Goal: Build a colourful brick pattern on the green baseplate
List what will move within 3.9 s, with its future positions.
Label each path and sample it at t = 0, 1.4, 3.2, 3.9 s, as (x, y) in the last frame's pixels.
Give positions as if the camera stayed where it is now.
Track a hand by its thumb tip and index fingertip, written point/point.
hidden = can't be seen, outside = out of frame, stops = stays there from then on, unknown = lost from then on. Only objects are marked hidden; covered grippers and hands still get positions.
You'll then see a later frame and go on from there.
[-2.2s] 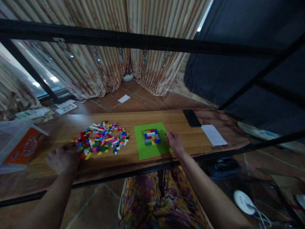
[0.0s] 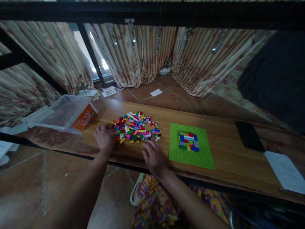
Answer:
dark green brick: hidden (167, 153) (194, 141) (193, 142)
right hand: (144, 150)/(140, 145) (171, 153)/(167, 150) (193, 145)/(191, 138) (195, 144)/(193, 140)

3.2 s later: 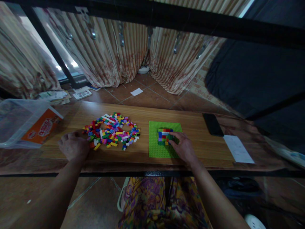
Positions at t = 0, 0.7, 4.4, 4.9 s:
right hand: (170, 140)/(168, 134) (171, 139)/(170, 135) (146, 146)/(143, 143) (130, 143)/(128, 139)

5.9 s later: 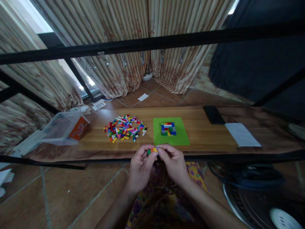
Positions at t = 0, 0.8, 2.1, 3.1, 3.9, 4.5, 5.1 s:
small green brick: (149, 152) (173, 172) (169, 174) (172, 179) (173, 177) (175, 177) (176, 179)
small orange brick: (152, 151) (177, 172) (173, 173) (175, 178) hidden hidden hidden
small yellow brick: (155, 150) (181, 173) hidden hidden hidden hidden hidden
left hand: (158, 153)/(156, 148) (184, 177)/(179, 169) (176, 177)/(174, 173) (174, 181)/(177, 178) (174, 181)/(176, 176) (175, 180)/(178, 178) (176, 184)/(178, 180)
right hand: (159, 149)/(156, 149) (190, 171)/(181, 170) (178, 171)/(173, 177) (180, 173)/(184, 186) (178, 172)/(177, 181) (179, 172)/(179, 184) (183, 176)/(178, 185)

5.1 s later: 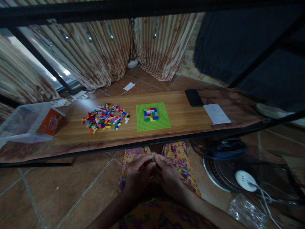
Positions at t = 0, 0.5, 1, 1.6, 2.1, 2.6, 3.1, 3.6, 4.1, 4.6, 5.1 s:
small green brick: (152, 159) (151, 158) (137, 150) (114, 126) hidden hidden hidden hidden hidden hidden hidden
small orange brick: hidden (154, 158) (146, 147) (126, 117) hidden hidden hidden hidden hidden hidden hidden
small magenta brick: hidden hidden hidden hidden hidden hidden hidden hidden (126, 121) (132, 124) (138, 130)
small blue-purple brick: hidden hidden hidden hidden hidden hidden hidden hidden (124, 121) (129, 124) (136, 132)
small light blue brick: hidden hidden hidden hidden hidden hidden hidden hidden (121, 122) (126, 124) (133, 132)
small red brick: hidden hidden hidden hidden hidden hidden hidden hidden (119, 122) (123, 126) (130, 134)
left hand: (152, 163)/(154, 159) (151, 162)/(153, 159) (139, 152)/(138, 149) (114, 127)/(115, 125) (113, 127)/(111, 121) (112, 129)/(110, 123) (105, 117)/(102, 113) (110, 114)/(107, 109) (118, 122)/(121, 121) (130, 128)/(130, 123) (138, 133)/(140, 132)
right hand: (157, 155)/(155, 163) (156, 152)/(155, 161) (147, 144)/(144, 143) (121, 118)/(119, 118) (120, 121)/(116, 117) (122, 120)/(118, 116) (129, 129)/(126, 129) (133, 130)/(130, 130) (127, 118)/(127, 118) (132, 124)/(130, 120) (139, 130)/(137, 129)

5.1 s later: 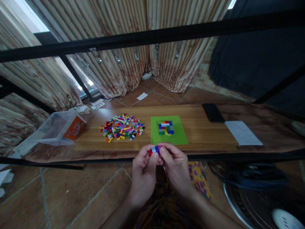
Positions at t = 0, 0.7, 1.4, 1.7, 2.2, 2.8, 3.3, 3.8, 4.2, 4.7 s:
small magenta brick: (160, 148) (163, 152) (163, 152) (165, 153) (168, 155) (168, 164) (169, 167) (170, 169) hidden hidden
small blue-purple brick: (157, 149) (160, 154) (161, 155) (161, 155) (162, 157) (166, 159) stops
small light blue brick: (154, 149) (157, 154) (156, 154) (159, 156) (158, 157) (163, 160) (165, 162) (161, 161) (163, 161) (160, 160)
small red brick: (151, 152) (154, 156) (153, 157) (155, 158) (154, 159) (159, 161) (161, 163) (157, 163) (159, 163) (156, 160)
left hand: (160, 152)/(161, 151) (162, 155)/(163, 153) (160, 155)/(163, 155) (164, 158)/(164, 156) (163, 160)/(165, 158) (164, 165)/(165, 155) (165, 166)/(168, 161) (164, 164)/(162, 160) stops
right hand: (160, 149)/(158, 146) (172, 144)/(161, 148) (166, 151)/(162, 151) (166, 152)/(161, 154) (171, 150)/(165, 153) (170, 151)/(166, 163) (168, 154)/(162, 164) (169, 156)/(162, 158) (166, 156)/(162, 161) (168, 153)/(162, 157)

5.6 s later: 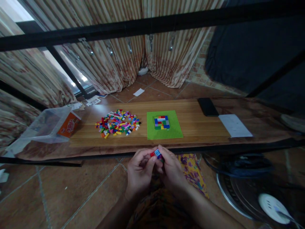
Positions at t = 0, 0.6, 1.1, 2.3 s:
small red brick: (152, 155) (120, 135) hidden hidden
left hand: (156, 157)/(155, 151) (126, 133)/(125, 130) (122, 122)/(126, 120) (110, 118)/(111, 115)

